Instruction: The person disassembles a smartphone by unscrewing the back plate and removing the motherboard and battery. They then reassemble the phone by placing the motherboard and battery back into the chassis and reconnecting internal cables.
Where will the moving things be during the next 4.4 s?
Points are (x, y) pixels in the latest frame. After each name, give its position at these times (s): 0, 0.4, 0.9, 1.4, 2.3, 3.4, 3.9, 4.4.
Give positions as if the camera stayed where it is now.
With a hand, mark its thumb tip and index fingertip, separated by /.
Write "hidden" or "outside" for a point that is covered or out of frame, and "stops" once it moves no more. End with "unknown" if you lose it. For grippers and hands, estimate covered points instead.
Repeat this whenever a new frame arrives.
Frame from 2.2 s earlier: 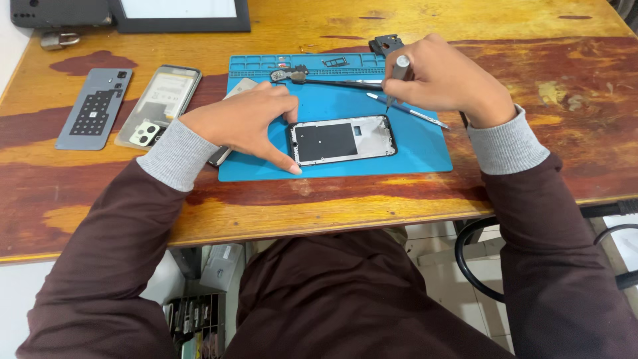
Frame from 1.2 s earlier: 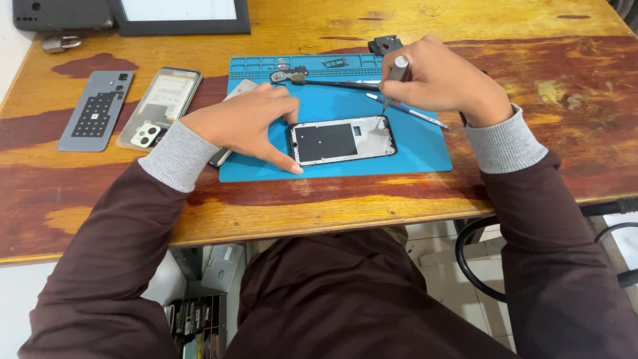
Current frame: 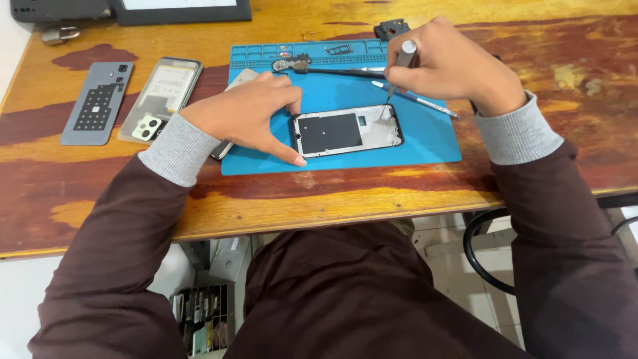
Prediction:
silver pen-shaped precision tool: (402, 66) (401, 63) (399, 65) (401, 66) (403, 67) (400, 81) (398, 86) (395, 92)
right hand: (394, 73)/(395, 75) (388, 69)/(392, 65) (389, 72)/(391, 68) (389, 73)/(392, 67) (391, 74)/(393, 68) (391, 86)/(398, 93) (389, 94)/(399, 103) (389, 99)/(398, 107)

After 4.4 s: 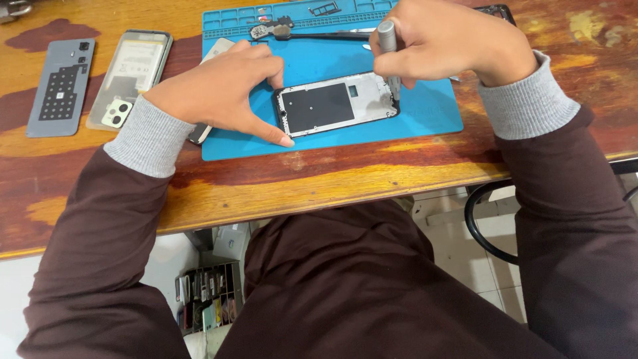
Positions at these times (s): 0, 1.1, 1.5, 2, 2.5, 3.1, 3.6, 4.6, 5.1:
silver pen-shaped precision tool: (390, 58) (372, 59) (360, 61) (339, 69) (299, 81) (271, 83) (260, 76) (266, 65) (306, 35)
left hand: (283, 148)/(269, 93) (281, 146)/(268, 91) (279, 146)/(265, 90) (274, 149)/(263, 90) (274, 148)/(261, 89) (267, 152)/(271, 96) (268, 146)/(274, 99) (265, 135)/(283, 95) (269, 151)/(265, 84)
right hand: (383, 67)/(394, 76) (359, 62)/(369, 77) (348, 62)/(363, 75) (326, 68)/(348, 68) (286, 82)/(313, 76) (258, 85)/(278, 87) (253, 80)/(269, 88) (252, 63)/(263, 75) (293, 33)/(297, 49)

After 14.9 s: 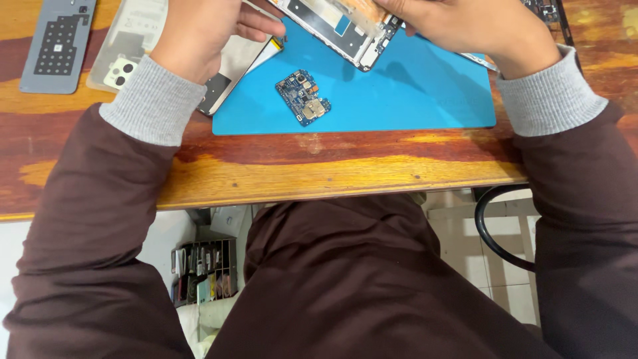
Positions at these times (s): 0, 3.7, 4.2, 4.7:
silver-backed display panel: (234, 63) (224, 54) (226, 50) (229, 46)
left hand: outside (242, 68)/(203, 29) unknown

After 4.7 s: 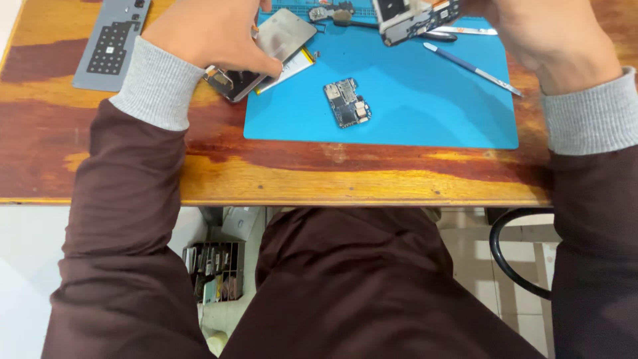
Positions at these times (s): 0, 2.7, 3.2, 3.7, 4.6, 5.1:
silver pen-shaped precision tool: hidden hidden hidden hidden (408, 23) (430, 4)
phone chassis with silver midplate: hidden hidden hidden (403, 3) (324, 32) (321, 34)
silver-backed display panel: (263, 54) (266, 65) (269, 69) (235, 60) stops
left hand: (275, 70)/(258, 14) (285, 80)/(271, 17) (289, 85)/outside (328, 13)/(317, 0) outside outside

